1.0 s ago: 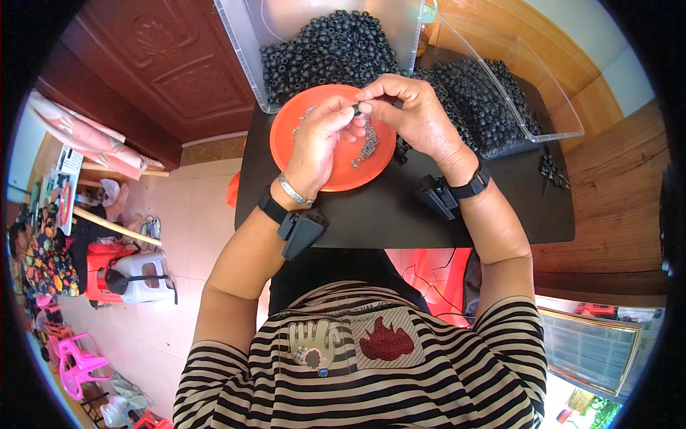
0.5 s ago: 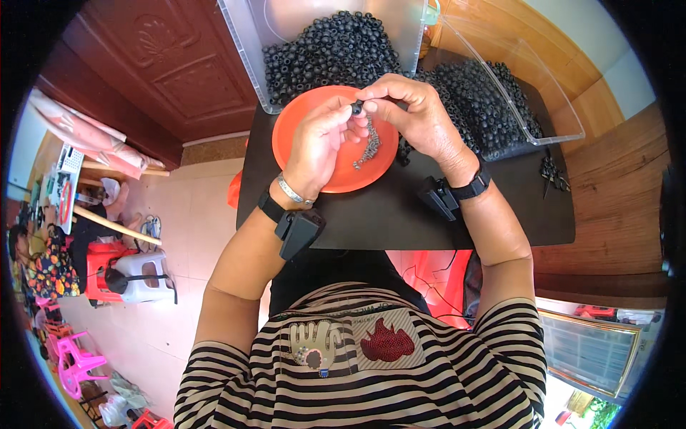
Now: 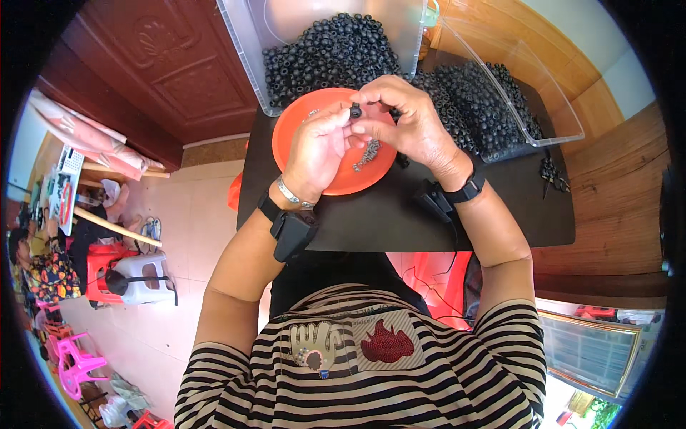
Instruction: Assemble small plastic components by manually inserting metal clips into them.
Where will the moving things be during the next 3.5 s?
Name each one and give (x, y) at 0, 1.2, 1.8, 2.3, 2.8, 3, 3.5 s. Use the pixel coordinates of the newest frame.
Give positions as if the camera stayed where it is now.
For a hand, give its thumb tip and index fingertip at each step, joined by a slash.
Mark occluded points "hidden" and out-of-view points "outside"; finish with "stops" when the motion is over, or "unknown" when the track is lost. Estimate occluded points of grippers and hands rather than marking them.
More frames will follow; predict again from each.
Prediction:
left hand: (343, 108)/(359, 111) (329, 107)/(347, 110) (326, 106)/(341, 113) (333, 107)/(349, 114) (354, 116)/(366, 123) (348, 111)/(360, 116) (343, 113)/(360, 117)
right hand: (361, 120)/(357, 100) (421, 62)/(425, 49) (413, 93)/(416, 89) (398, 101)/(397, 91) (370, 121)/(360, 100) (367, 119)/(364, 101) (368, 118)/(366, 108)

